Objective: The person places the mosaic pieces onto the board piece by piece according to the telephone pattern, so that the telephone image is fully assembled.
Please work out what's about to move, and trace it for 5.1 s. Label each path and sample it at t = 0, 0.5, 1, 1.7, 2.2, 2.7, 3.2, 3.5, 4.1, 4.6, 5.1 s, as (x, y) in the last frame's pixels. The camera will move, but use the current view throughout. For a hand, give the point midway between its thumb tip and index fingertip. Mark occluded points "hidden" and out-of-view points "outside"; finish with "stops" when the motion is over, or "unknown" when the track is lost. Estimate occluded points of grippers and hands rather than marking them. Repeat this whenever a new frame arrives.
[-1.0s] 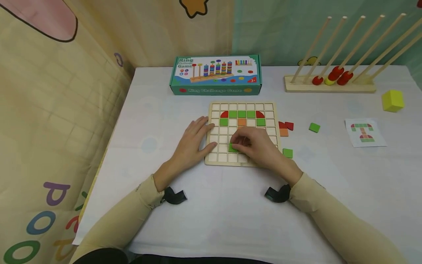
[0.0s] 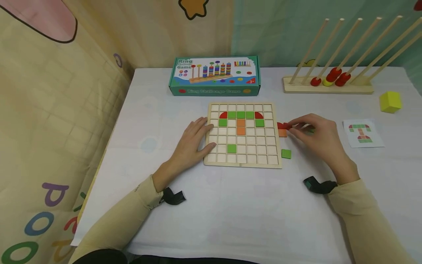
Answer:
green square tile: (311, 128) (312, 128) (310, 130) (275, 137) (254, 148) (246, 149) (241, 149) stops
red quarter-circle tile: (288, 126) (288, 126) (288, 126) (288, 126) (288, 126) (288, 126) (288, 126) (288, 126) (288, 127) (292, 129) (297, 132)
right hand: (289, 127) (311, 129) (311, 130) (275, 139) (252, 150) (243, 152) (241, 152) (244, 152) (284, 128) (290, 129) (294, 132)

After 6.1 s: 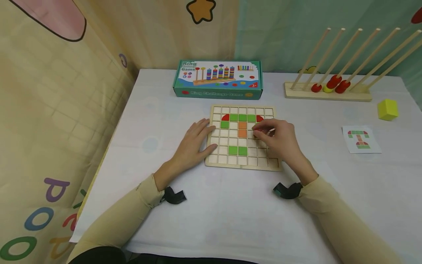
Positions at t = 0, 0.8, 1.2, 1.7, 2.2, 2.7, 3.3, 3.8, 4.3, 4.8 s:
red quarter-circle tile: (256, 133) (232, 142) stops
orange square tile: (283, 136) (283, 136) (283, 136) (283, 136) (283, 136) (283, 136) (283, 138) (284, 139) (252, 140) (243, 141)
right hand: (254, 131) (231, 140) (233, 142) (261, 134) (282, 129) (283, 133) (284, 138) (283, 140) (251, 140) (242, 142)

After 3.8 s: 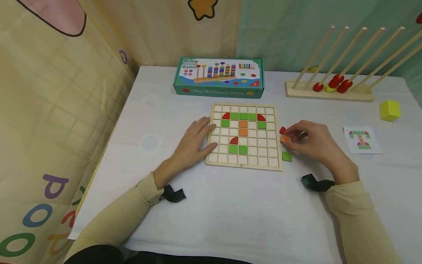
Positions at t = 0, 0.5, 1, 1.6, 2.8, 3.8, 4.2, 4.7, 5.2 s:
red quarter-circle tile: (283, 131) (283, 131) (283, 131) hidden hidden (284, 131) (284, 130) (261, 141) (255, 142)
orange square tile: (285, 139) (253, 139) (243, 140) stops
right hand: (284, 140) (252, 139) (243, 141) (247, 133) (248, 131) (283, 132) (280, 132) (259, 141) (251, 144)

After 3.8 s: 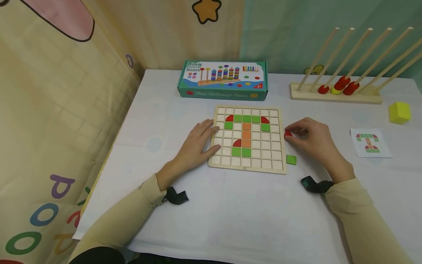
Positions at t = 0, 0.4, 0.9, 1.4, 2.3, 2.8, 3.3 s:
red quarter-circle tile: (288, 133) (288, 132) (264, 143) (258, 144) stops
right hand: (287, 134) (284, 134) (262, 143) (254, 146) (266, 148) (286, 159) (292, 163)

